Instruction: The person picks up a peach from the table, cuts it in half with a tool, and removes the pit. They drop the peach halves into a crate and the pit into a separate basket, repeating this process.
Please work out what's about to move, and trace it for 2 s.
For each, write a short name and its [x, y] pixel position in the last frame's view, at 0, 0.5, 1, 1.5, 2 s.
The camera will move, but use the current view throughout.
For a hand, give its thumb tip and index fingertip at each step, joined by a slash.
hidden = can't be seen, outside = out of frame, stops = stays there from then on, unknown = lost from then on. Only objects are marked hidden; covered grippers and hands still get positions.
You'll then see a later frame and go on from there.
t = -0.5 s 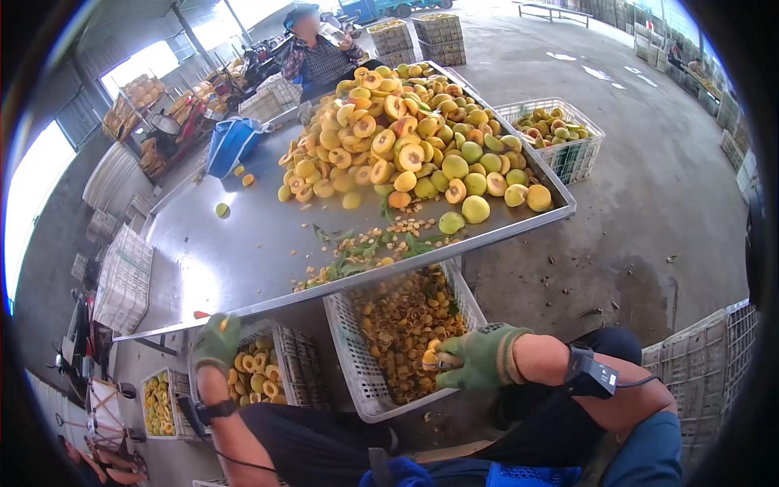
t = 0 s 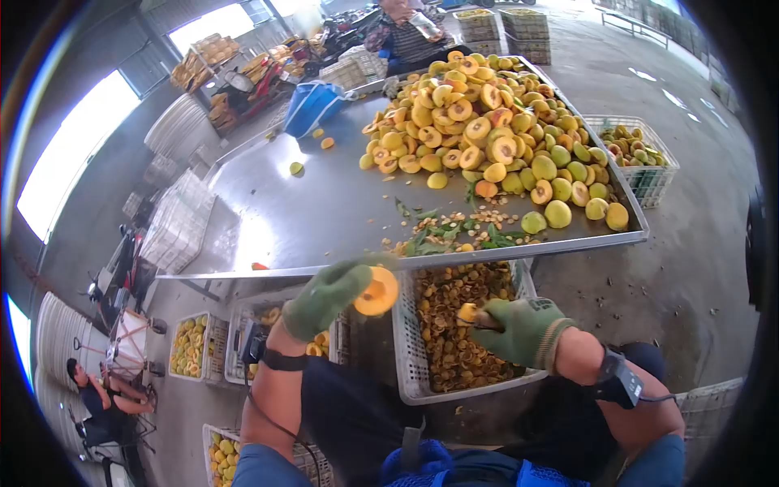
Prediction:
yellow peach half: [376, 291] [438, 287] [448, 295] [474, 297] [479, 296]
left hand: [365, 270]/[384, 265] [425, 271]/[441, 255] [429, 281]/[445, 261] [459, 290]/[473, 263] [464, 296]/[473, 262]
right hand: [478, 338]/[497, 330] [464, 331]/[483, 323] [480, 336]/[494, 333] [475, 334]/[486, 325] [466, 336]/[467, 331]

